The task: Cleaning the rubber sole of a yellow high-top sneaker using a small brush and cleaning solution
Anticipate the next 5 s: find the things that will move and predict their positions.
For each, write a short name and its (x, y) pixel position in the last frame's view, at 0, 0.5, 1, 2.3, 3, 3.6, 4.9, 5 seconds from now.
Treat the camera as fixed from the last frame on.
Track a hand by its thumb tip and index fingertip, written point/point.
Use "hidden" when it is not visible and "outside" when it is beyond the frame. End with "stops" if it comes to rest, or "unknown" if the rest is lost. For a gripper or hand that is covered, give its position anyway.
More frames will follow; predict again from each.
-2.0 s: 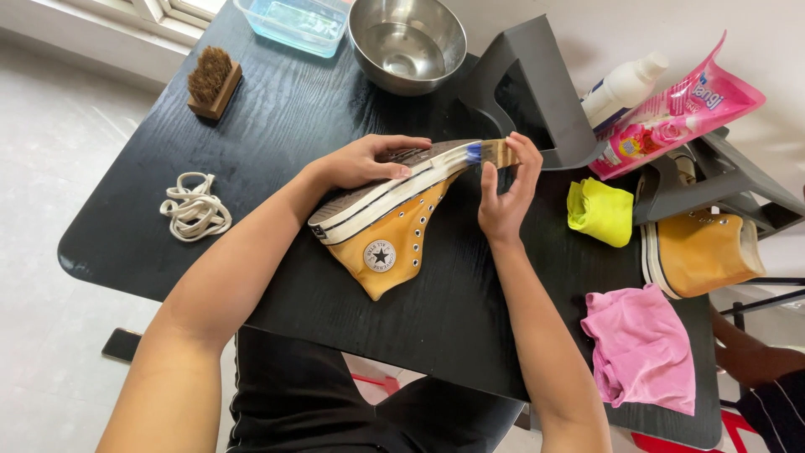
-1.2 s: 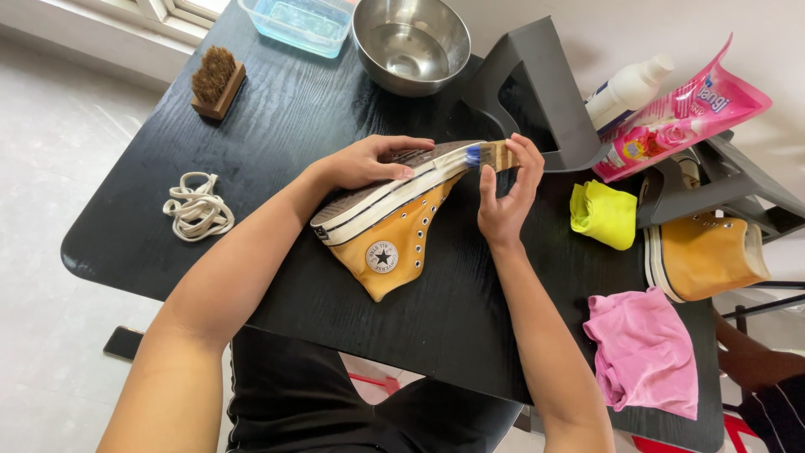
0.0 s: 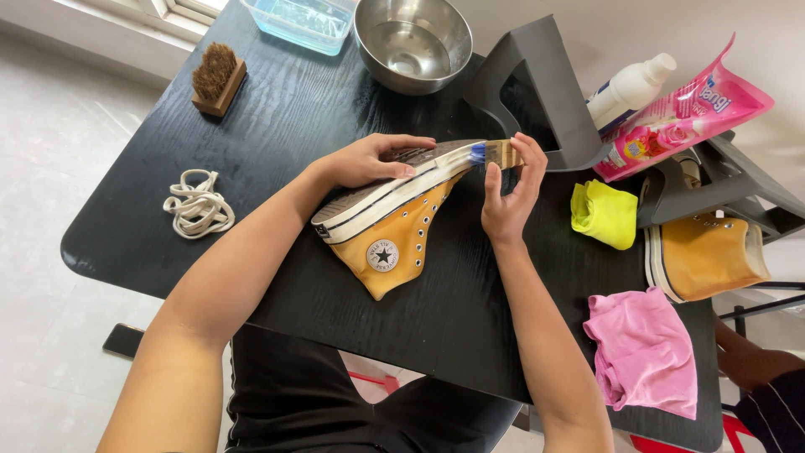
wooden brush with blue bristles: (499, 152) (500, 153) (500, 153) (479, 160) (502, 154) stops
right hand: (494, 164)/(513, 142) (494, 164)/(513, 143) (495, 163)/(514, 143) (455, 180)/(481, 152) (498, 166)/(515, 143) stops

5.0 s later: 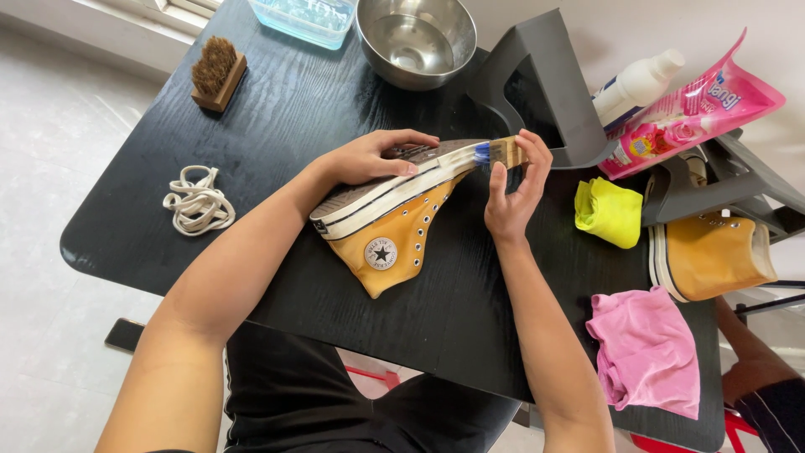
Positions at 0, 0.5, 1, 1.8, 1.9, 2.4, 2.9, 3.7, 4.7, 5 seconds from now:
right hand: (502, 163)/(519, 140) (502, 162)/(519, 140) (502, 162)/(519, 140) (485, 169)/(506, 144) (486, 168)/(508, 143) (494, 166)/(513, 142) stops

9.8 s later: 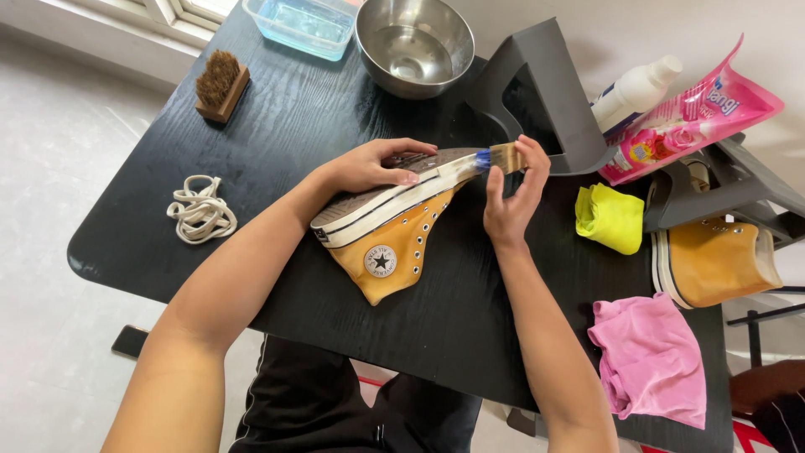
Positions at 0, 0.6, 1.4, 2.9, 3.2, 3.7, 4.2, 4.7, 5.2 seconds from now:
wooden brush with blue bristles: (502, 157) (488, 162) (494, 161) (508, 154) (473, 166) (461, 174) (462, 175) (491, 163) (502, 161)
right hand: (497, 169)/(517, 145) (472, 177)/(498, 153) (481, 173)/(506, 148) (504, 163)/(523, 143) (446, 191)/(474, 159) (425, 201)/(447, 174) (426, 203)/(449, 176) (474, 174)/(502, 150) (488, 166)/(514, 148)

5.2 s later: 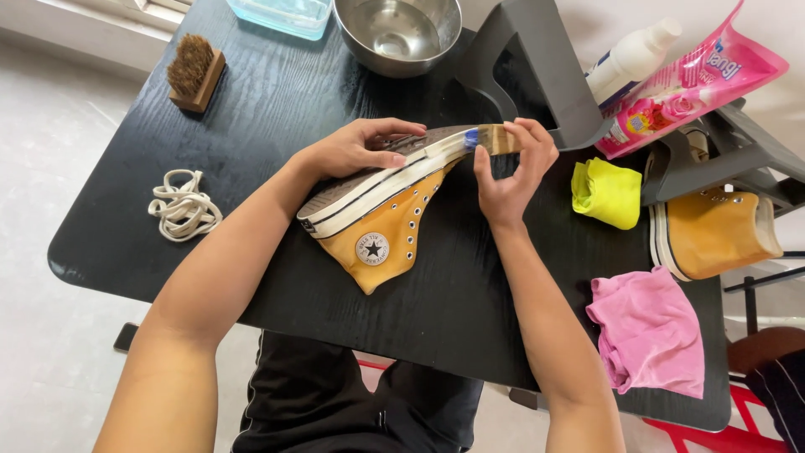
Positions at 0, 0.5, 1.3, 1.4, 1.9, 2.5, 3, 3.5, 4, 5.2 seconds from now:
wooden brush with blue bristles: (493, 140) (470, 151) (480, 141) (475, 143) (473, 142) (470, 154) (462, 158) (447, 167) (426, 177) (465, 151)
left hand: (402, 164)/(423, 132) (402, 166)/(421, 134) (402, 164)/(423, 132) (402, 163)/(422, 130) (401, 164)/(418, 132) (404, 166)/(423, 130) (404, 167)/(423, 131) (408, 144)/(423, 133) stops
right hand: (479, 146)/(505, 126) (437, 171)/(465, 144) (463, 154)/(488, 127) (454, 160)/(478, 131) (451, 161)/(474, 125) (477, 168)/(465, 145) (468, 173)/(455, 153) (452, 184)/(441, 164) (431, 191)/(418, 177) (469, 164)/(467, 144)

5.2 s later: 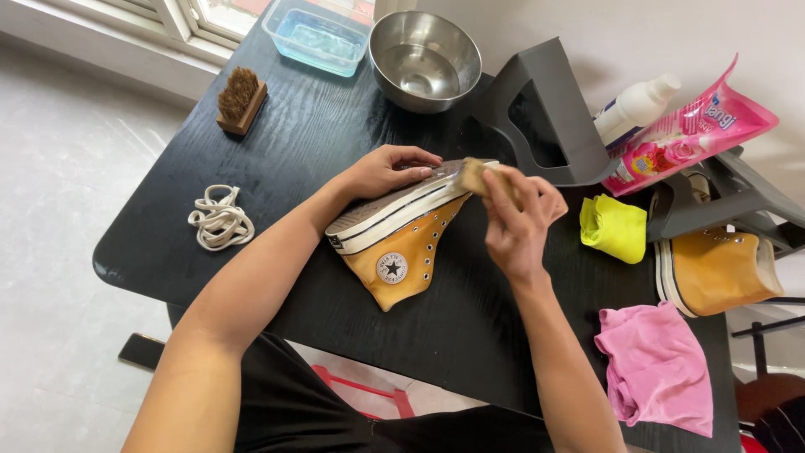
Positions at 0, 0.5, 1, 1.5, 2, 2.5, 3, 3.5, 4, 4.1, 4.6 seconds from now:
wooden brush with blue bristles: (483, 180) (466, 192) (439, 209) (494, 172) (467, 190) (510, 175) (495, 178) (504, 175) (498, 176) (504, 174) (491, 175)
left hand: (431, 172)/(442, 161) (430, 174)/(439, 161) (429, 173)/(439, 160) (428, 173)/(438, 160) (426, 188)/(441, 161) stops
right hand: (486, 192)/(485, 174) (468, 205)/(465, 188) (442, 222)/(436, 208) (490, 192)/(507, 168) (456, 207)/(477, 182) (505, 183)/(531, 161) (486, 192)/(515, 165) (500, 185)/(525, 162) (491, 188)/(518, 163) (499, 185)/(524, 162) (484, 190)/(506, 167)

